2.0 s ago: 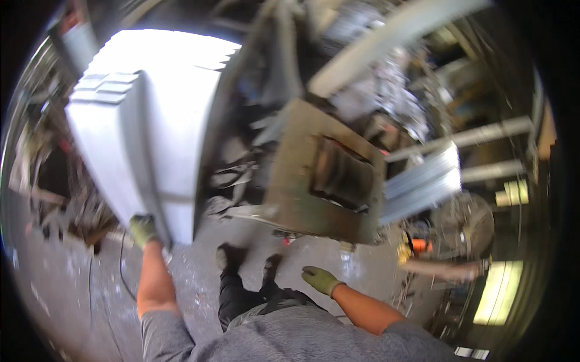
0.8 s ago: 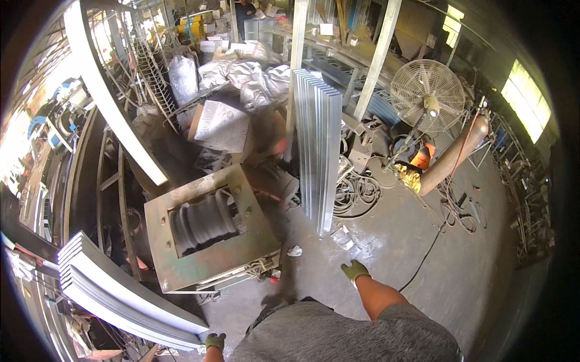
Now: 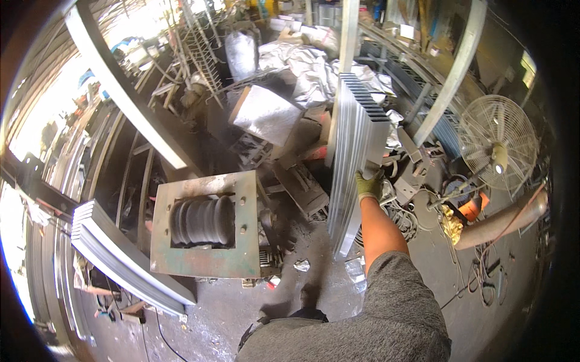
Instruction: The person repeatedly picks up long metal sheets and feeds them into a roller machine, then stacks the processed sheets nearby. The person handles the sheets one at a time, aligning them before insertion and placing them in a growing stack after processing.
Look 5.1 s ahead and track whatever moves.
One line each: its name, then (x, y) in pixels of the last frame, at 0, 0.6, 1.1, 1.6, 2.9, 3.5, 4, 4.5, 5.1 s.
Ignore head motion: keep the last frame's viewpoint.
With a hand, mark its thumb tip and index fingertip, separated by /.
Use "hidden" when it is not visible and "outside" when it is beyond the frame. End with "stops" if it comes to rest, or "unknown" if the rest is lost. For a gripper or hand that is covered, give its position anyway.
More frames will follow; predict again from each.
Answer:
long silver metal strip: (366, 186) (366, 183) (327, 260) (232, 330) (225, 299) (236, 317) (222, 292) (220, 253) (215, 184)
left hand: (221, 356)/(216, 359) (252, 354)/(243, 353) (256, 352)/(235, 339) outside outside outside outside (234, 361)/outside (219, 263)/(220, 266)
right hand: (356, 171)/(384, 168) (366, 182)/(378, 173) (348, 223)/(351, 207) (225, 285)/(232, 274) (209, 266)/(225, 268) (217, 300)/(231, 297) (206, 255)/(225, 260) (269, 279)/(268, 291) (332, 286)/(335, 294)

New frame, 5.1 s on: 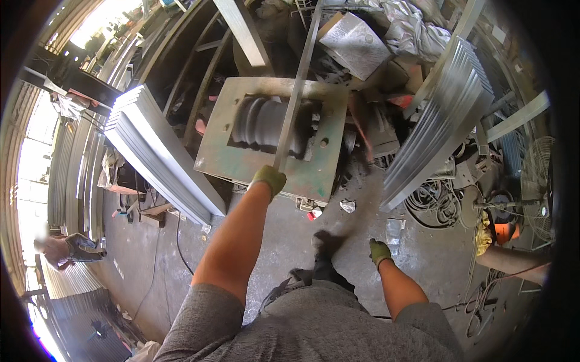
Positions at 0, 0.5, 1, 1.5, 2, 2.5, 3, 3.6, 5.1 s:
long silver metal strip: (298, 89) (302, 74) (293, 131) (284, 220) (275, 228) (272, 206) (274, 191) (268, 212) (270, 236)
left hand: (278, 175)/(276, 180) (281, 158)/(281, 156) (273, 235)/(270, 241) (255, 325)/(253, 322) (256, 336)/(253, 329) (255, 308)/(256, 309) (252, 279)/(253, 286) (246, 296)/(248, 301) (246, 321)/(247, 324)
right hand: (371, 238)/(370, 248) (372, 255)/(372, 262) (335, 234)/(336, 235) (274, 220)/(283, 215) (261, 233)/(271, 221) (263, 164)/(286, 147) (270, 141)/(283, 124) (266, 169)/(275, 149) (250, 232)/(263, 212)

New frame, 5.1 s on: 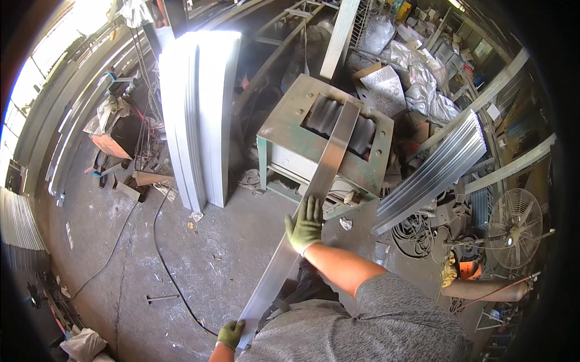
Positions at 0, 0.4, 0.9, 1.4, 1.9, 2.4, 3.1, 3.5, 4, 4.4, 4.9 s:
long silver metal strip: (302, 226) (324, 174) (337, 137) (327, 170) (325, 163) (347, 114) (349, 117) (351, 123) (343, 146) (332, 174) (328, 178)
left hand: (244, 323)/(240, 327) (278, 261)/(268, 267) (307, 210)/(292, 220) (290, 251)/(280, 259) (288, 249)/(275, 252) (324, 167)/(309, 173) (337, 161)/(323, 168) (346, 154)/(333, 163) (327, 201)/(314, 208) (300, 260)/(287, 263) (293, 273)/(278, 273)
right hand: (287, 218)/(307, 199) (313, 165)/(325, 151) (324, 146)/(335, 135) (310, 184)/(323, 168) (304, 188)/(315, 173) (327, 150)/(330, 139) (341, 120)/(345, 112) (349, 116)/(352, 110) (335, 152)/(340, 142) (311, 208)/(317, 195) (319, 169)/(328, 152)

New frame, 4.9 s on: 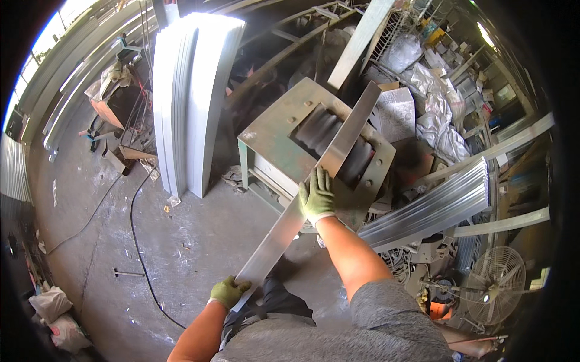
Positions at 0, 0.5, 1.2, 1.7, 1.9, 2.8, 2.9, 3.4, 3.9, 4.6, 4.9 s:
long silver metal strip: (308, 197) (292, 223) (282, 230) (339, 169) (343, 158) (361, 123) (361, 125) (339, 160) (316, 209) (267, 255) (273, 239)
left hand: (250, 285)/(237, 281) (226, 309)/(216, 308) (205, 310)/(203, 314) (277, 264)/(266, 249) (274, 253)/(267, 240) (322, 177)/(311, 183) (319, 182)/(307, 188) (279, 248)/(272, 248) (240, 301)/(238, 296) (188, 346)/(185, 340) (196, 334)/(193, 325)
right hand: (300, 186)/(315, 169) (276, 221)/(292, 203) (260, 253)/(276, 237) (298, 220)/(299, 224) (300, 204)/(303, 210) (324, 225)/(335, 215) (326, 224)/(336, 215) (340, 182)/(356, 173) (305, 205)/(308, 196) (229, 302)/(230, 289) (237, 279)/(242, 266)

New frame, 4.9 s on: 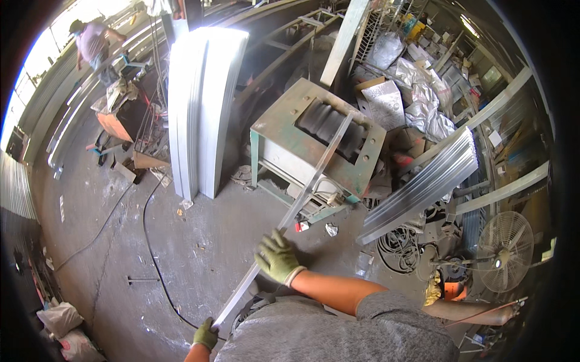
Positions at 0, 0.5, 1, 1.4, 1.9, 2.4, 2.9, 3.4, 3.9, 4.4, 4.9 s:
long silver metal strip: (287, 221) (305, 182) (317, 173) (304, 192) (288, 223) (270, 241) (305, 183) (340, 122) (341, 122) (344, 125) (342, 133)
left hand: (217, 328)/(213, 320) (255, 261)/(246, 262) (264, 244)/(257, 254) (238, 275)/(236, 282) (211, 309)/(213, 317) (187, 327)/(190, 336) (248, 268)/(237, 270) (309, 175)/(294, 181) (321, 163)/(305, 171) (330, 149)/(319, 159) (329, 157)/(318, 166)
right hand: (258, 256)/(262, 244) (294, 161)/(298, 164) (302, 152)/(308, 159) (283, 184)/(289, 191) (253, 235)/(261, 239) (228, 268)/(235, 269) (282, 185)/(287, 174) (317, 186)/(319, 177) (345, 149)/(347, 144) (348, 118)/(353, 113) (348, 121)/(352, 115)

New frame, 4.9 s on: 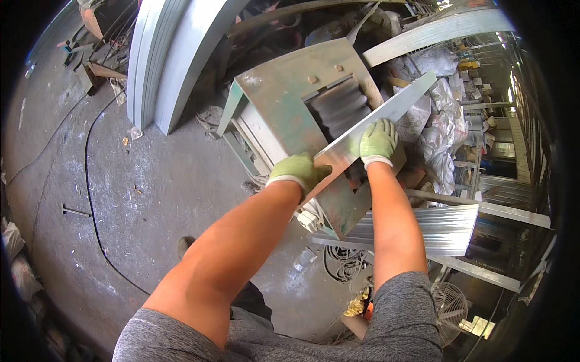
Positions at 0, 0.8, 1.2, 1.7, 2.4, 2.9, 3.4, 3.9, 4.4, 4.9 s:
long silver metal strip: (359, 138) (302, 186) (265, 210) (220, 231) (365, 109) (131, 102) (210, 256) (260, 216) (308, 195) (292, 212)
left hand: (330, 167)/(309, 166) (236, 241)/(223, 235) (187, 271)/(177, 264) (139, 300)/(131, 295) (167, 259)/(165, 242) unknown
right hand: (371, 123)/(380, 118) (299, 183)/(314, 171) (239, 223)/(257, 209) (181, 283)/(184, 269) (200, 278)/(198, 238) (293, 275)/(306, 267) (278, 264)/(275, 258) (312, 190)/(308, 173) (323, 163)/(324, 160) (305, 187)/(305, 180)

